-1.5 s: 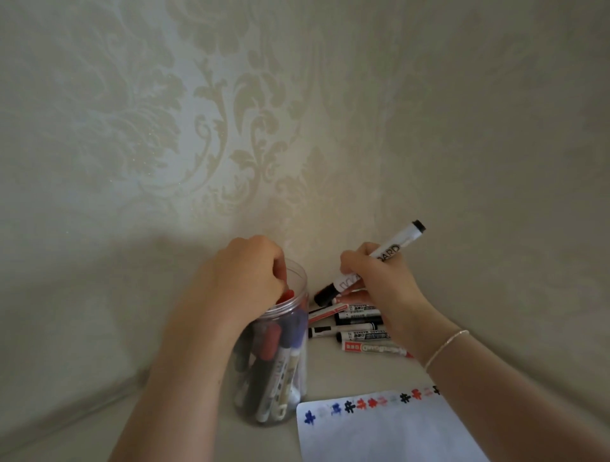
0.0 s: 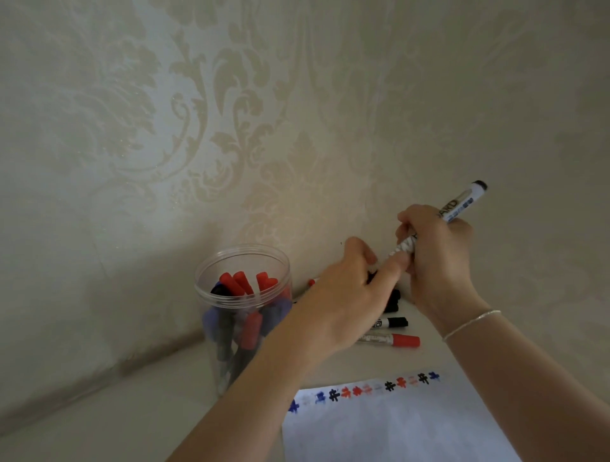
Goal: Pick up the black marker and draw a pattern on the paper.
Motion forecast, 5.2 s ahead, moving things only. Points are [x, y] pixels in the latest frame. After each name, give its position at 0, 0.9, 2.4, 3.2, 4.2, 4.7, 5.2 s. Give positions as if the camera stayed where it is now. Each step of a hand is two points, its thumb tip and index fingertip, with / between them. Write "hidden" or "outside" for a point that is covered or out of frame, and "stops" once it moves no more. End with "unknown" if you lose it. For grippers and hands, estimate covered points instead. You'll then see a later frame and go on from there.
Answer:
black-capped white marker: [431, 227] [511, 300] [492, 324] [490, 324] [494, 333] [476, 341] [462, 342]
black marker cap: hidden [380, 352] [380, 352] [380, 352] [389, 347] [398, 350] [406, 360]
left hand: [404, 249]/[384, 264] [470, 400]/[465, 368] [469, 416]/[473, 371] [470, 413]/[471, 368] [393, 354]/[397, 340] [401, 357]/[411, 345] [427, 360]/[425, 342]
right hand: [402, 216]/[414, 229] [475, 270]/[462, 290] [456, 339]/[477, 349] [455, 340]/[479, 349] [459, 316]/[475, 333] [445, 330]/[459, 344] [454, 321]/[440, 339]

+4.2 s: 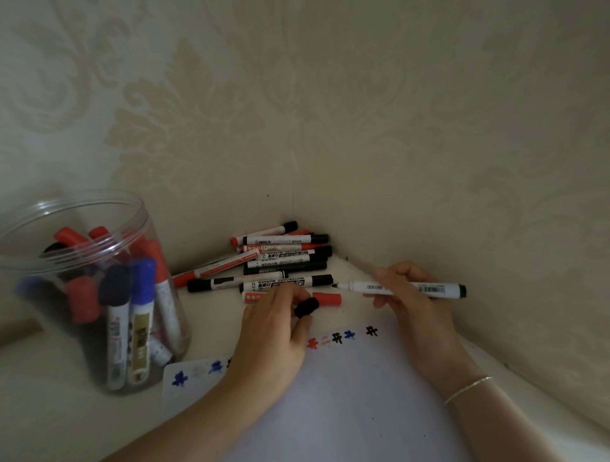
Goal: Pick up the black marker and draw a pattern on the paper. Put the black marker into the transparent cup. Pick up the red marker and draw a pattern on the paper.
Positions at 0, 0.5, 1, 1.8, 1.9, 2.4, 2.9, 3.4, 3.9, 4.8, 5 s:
black-capped white marker: [403, 289] [384, 299] [371, 300] [340, 302] [339, 303] [315, 223] [28, 94] [63, 180] [113, 251] hidden hidden
red-capped white marker: [319, 299] [319, 299] [319, 299] [319, 299] [319, 299] [271, 298] [245, 298] [195, 202] [182, 177] [231, 120] [366, 159]
black marker cap: [306, 308] [312, 311] [317, 321] hidden hidden hidden hidden hidden hidden hidden hidden
left hand: [310, 315]/[313, 301] [316, 318]/[323, 305] [337, 321]/[341, 301] [322, 298]/[321, 310] [319, 298]/[320, 312] [314, 211]/[288, 195] outside [81, 128]/[35, 79] [138, 192]/[116, 234] [283, 177]/[293, 192] [304, 244]/[300, 235]
right hand: [374, 272]/[389, 289] [358, 287]/[372, 302] [365, 277]/[353, 297] [359, 273]/[380, 307] [359, 273]/[377, 308] [351, 210]/[349, 241] [269, 295]/[268, 287] [206, 206]/[213, 195] [216, 166]/[227, 164] [241, 161]/[271, 164] [340, 151]/[365, 170]

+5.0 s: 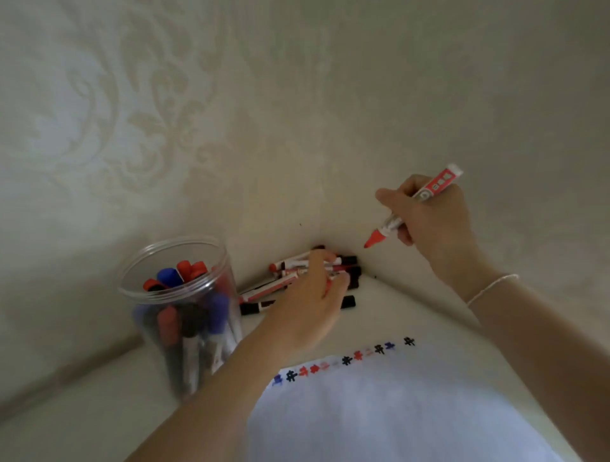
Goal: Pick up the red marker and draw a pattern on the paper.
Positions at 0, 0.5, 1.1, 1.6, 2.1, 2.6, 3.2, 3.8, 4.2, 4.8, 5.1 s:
red-capped white marker: [415, 205] [468, 300] [460, 299] [451, 300] [451, 299] [452, 300] [463, 298] [463, 305] [445, 312] [432, 323] [426, 331]
red marker cap: hidden hidden [352, 315] [352, 315] [352, 315] [352, 315] [352, 315] [351, 319] [367, 325] [380, 333] [378, 344]
left hand: [351, 269]/[345, 261] [366, 322]/[377, 310] [431, 412]/[442, 360] [433, 409]/[440, 352] [431, 408]/[442, 354] [430, 409]/[439, 353] [430, 412]/[437, 353] [356, 324]/[344, 317] [376, 328]/[365, 322] [389, 337]/[390, 326] [395, 347]/[392, 334]
right hand: [377, 190]/[401, 206] [418, 302]/[423, 299] [423, 307]/[426, 317] [419, 311]/[435, 320] [422, 311]/[440, 318] [421, 314]/[435, 320] [426, 309]/[433, 318] [407, 293]/[416, 313] [422, 297]/[425, 311] [400, 318]/[405, 323] [406, 315]/[410, 331]

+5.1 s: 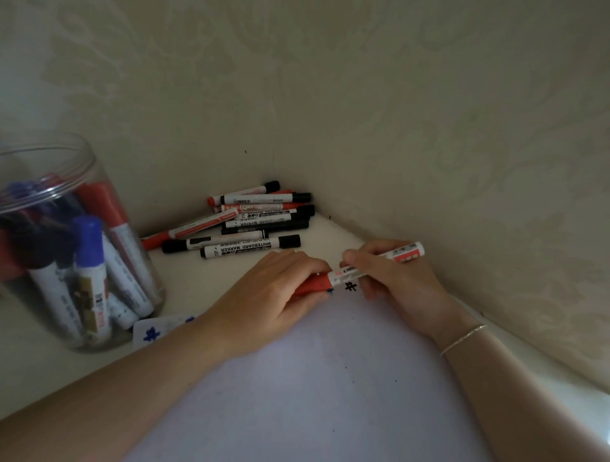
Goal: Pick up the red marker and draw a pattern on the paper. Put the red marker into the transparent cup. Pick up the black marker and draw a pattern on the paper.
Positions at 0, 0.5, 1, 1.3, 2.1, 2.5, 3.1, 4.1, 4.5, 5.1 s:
red-capped white marker: [359, 270] [339, 274] [325, 250] [210, 68] outside outside [65, 195] hidden hidden hidden
black-capped white marker: [250, 247] [250, 247] [250, 247] [250, 247] [192, 217] [163, 183] [166, 132] [258, 107] [317, 108] [330, 107]
left hand: [328, 288]/[330, 274] [328, 284]/[321, 275] [325, 257]/[309, 250] [217, 41]/outside outside [5, 40]/outside [83, 154]/[76, 178] [286, 136]/[282, 166] [249, 232]/[270, 191] [334, 267]/[323, 225]
right hand: [344, 253]/[347, 271] [365, 228]/[380, 269] [351, 211]/[366, 251] [260, 100]/[252, 136] [210, 229]/[213, 212] [180, 193]/[194, 181] [185, 143]/[194, 139] [264, 122]/[284, 122] [314, 99]/[321, 116] [315, 77]/[311, 110]

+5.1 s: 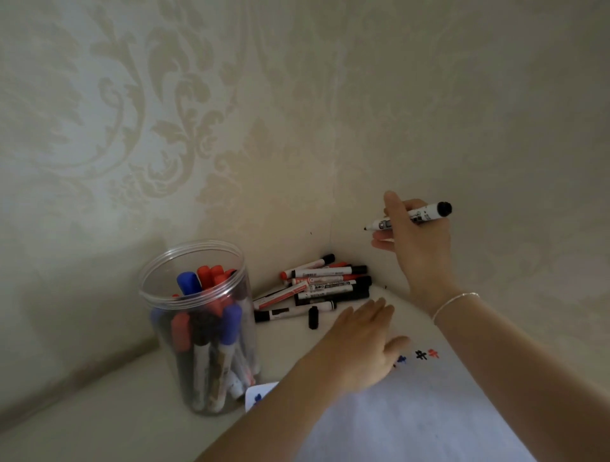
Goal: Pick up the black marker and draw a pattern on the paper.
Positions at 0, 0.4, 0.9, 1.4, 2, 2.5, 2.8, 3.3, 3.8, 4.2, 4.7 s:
black-capped white marker: [409, 217] [469, 264] [473, 314] [465, 313] [463, 314] [465, 312] [466, 310] [480, 313] [473, 322] [466, 320] [456, 326]
black marker cap: [314, 317] [314, 317] [314, 317] [314, 317] [314, 317] [314, 317] [314, 317] [314, 317] [351, 322] [385, 326] [407, 339]
left hand: [409, 337]/[390, 298] [423, 388]/[424, 336] [421, 392]/[414, 341] [428, 398]/[424, 339] [426, 400]/[421, 340] [425, 400]/[420, 339] [425, 400]/[420, 339] [426, 372]/[415, 323] [314, 311]/[306, 291] [386, 332]/[378, 323] [405, 346]/[403, 333]
right hand: [388, 192]/[382, 210] [424, 262]/[434, 263] [441, 322]/[447, 329] [436, 324]/[443, 336] [433, 327]/[440, 332] [434, 327]/[440, 329] [436, 327]/[443, 335] [431, 302]/[443, 318] [434, 310]/[436, 315] [435, 305]/[448, 315] [434, 317]/[443, 326]

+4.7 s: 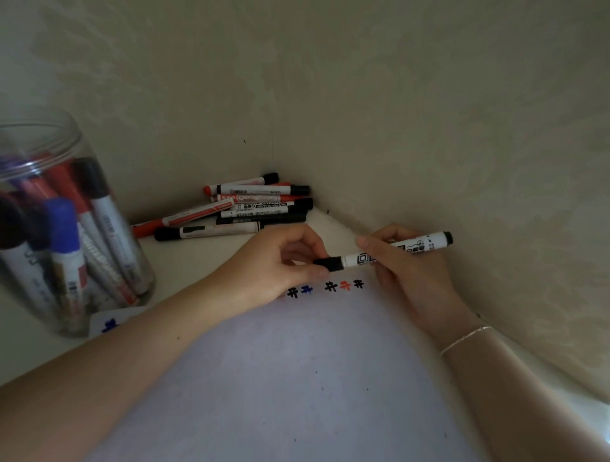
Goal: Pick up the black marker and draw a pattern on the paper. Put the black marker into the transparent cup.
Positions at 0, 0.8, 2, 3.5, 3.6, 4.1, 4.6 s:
black-capped white marker: [386, 251] [334, 256] outside hidden hidden hidden hidden
black-capped white marker with black label: [210, 231] [210, 231] [178, 222] [185, 106] [157, 72] [127, 68] outside
left hand: [326, 272]/[325, 257] [312, 244]/[313, 262] unknown
right hand: [360, 239]/[371, 251] [349, 233]/[361, 262] [222, 201]/[225, 201] [192, 121]/[196, 122] [193, 72]/[196, 85] [164, 120]/[173, 122] outside/[99, 32]

